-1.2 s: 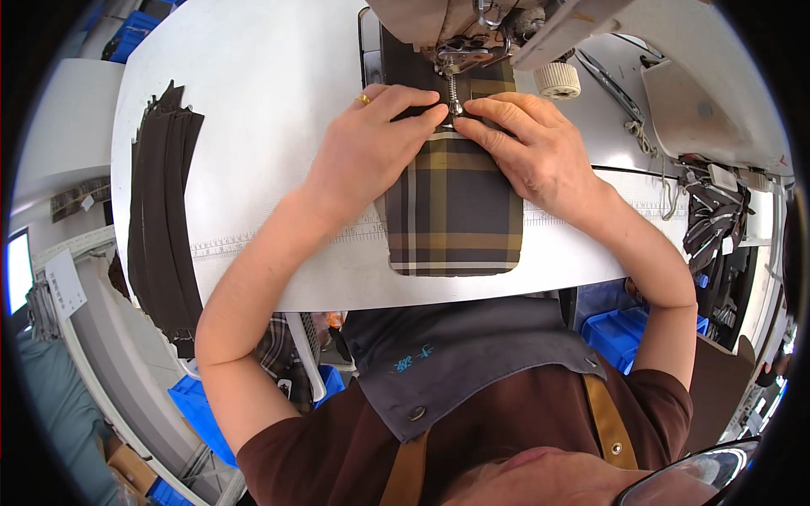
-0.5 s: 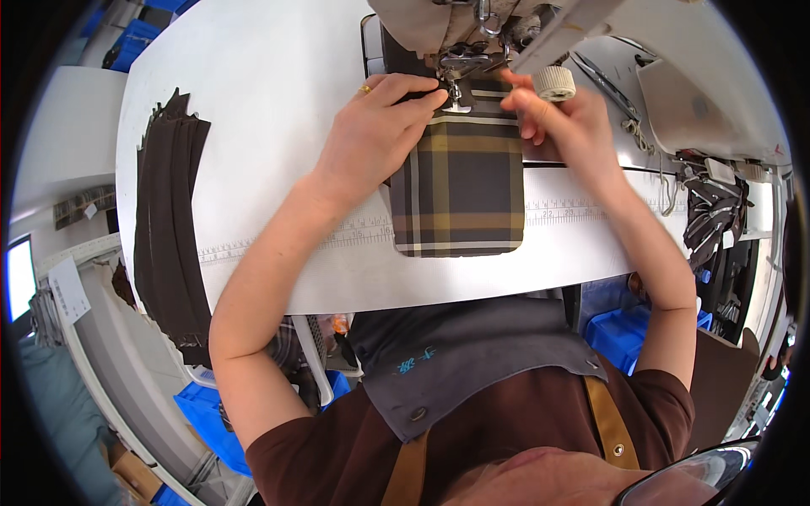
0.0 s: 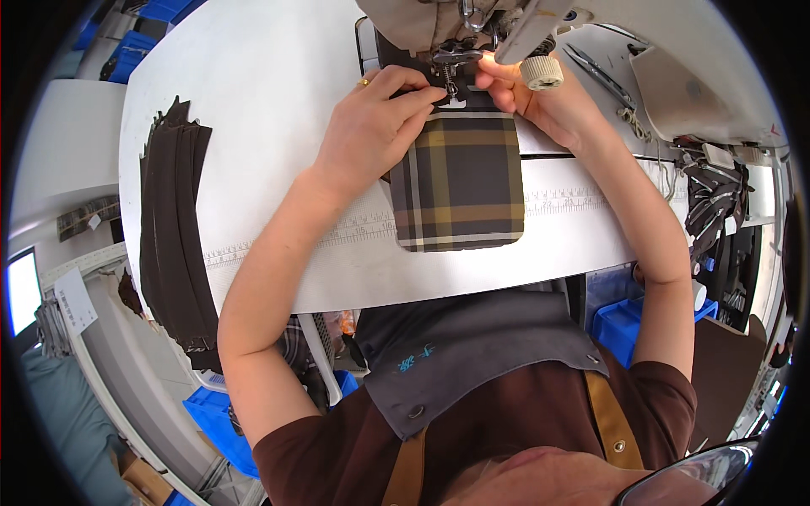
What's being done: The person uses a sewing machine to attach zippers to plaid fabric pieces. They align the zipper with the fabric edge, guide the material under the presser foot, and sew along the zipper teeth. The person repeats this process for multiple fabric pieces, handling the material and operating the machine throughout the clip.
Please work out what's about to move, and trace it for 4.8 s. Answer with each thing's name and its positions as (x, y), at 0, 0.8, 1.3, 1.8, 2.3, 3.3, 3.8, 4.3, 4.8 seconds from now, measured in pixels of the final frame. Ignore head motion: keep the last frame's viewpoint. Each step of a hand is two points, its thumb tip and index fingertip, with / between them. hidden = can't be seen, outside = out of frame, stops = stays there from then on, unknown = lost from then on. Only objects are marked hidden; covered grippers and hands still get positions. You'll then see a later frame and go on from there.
plaid fabric panel with zipper: (456, 159) (454, 161) (420, 127) (445, 137) (443, 139) (456, 155) (452, 140) (449, 134) (447, 135)
left hand: (426, 110)/(438, 95) (431, 97)/(429, 83) (415, 86)/(420, 79) (422, 82)/(420, 79) (426, 87)/(427, 84) (410, 100)/(431, 93) (407, 86)/(428, 79) stops
right hand: (482, 71)/(467, 69) (455, 98)/(457, 78) (436, 179)/(426, 161) (469, 192)/(460, 178) (468, 198)/(457, 179) (492, 109)/(452, 89) (484, 103)/(451, 81) unknown

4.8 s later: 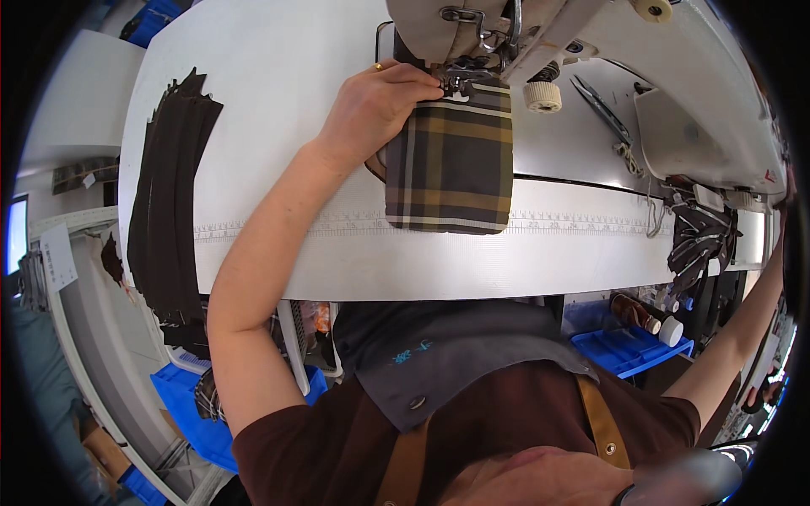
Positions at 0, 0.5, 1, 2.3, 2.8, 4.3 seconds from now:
plaid fabric panel with zipper: (448, 147) (455, 143) (454, 152) (305, 126) (452, 203) (455, 201)
left hand: (416, 93)/(435, 90) (418, 90)/(437, 87) (404, 101)/(425, 96) (167, 188)/(187, 161) (417, 315)/(444, 280) (424, 101)/(425, 75)

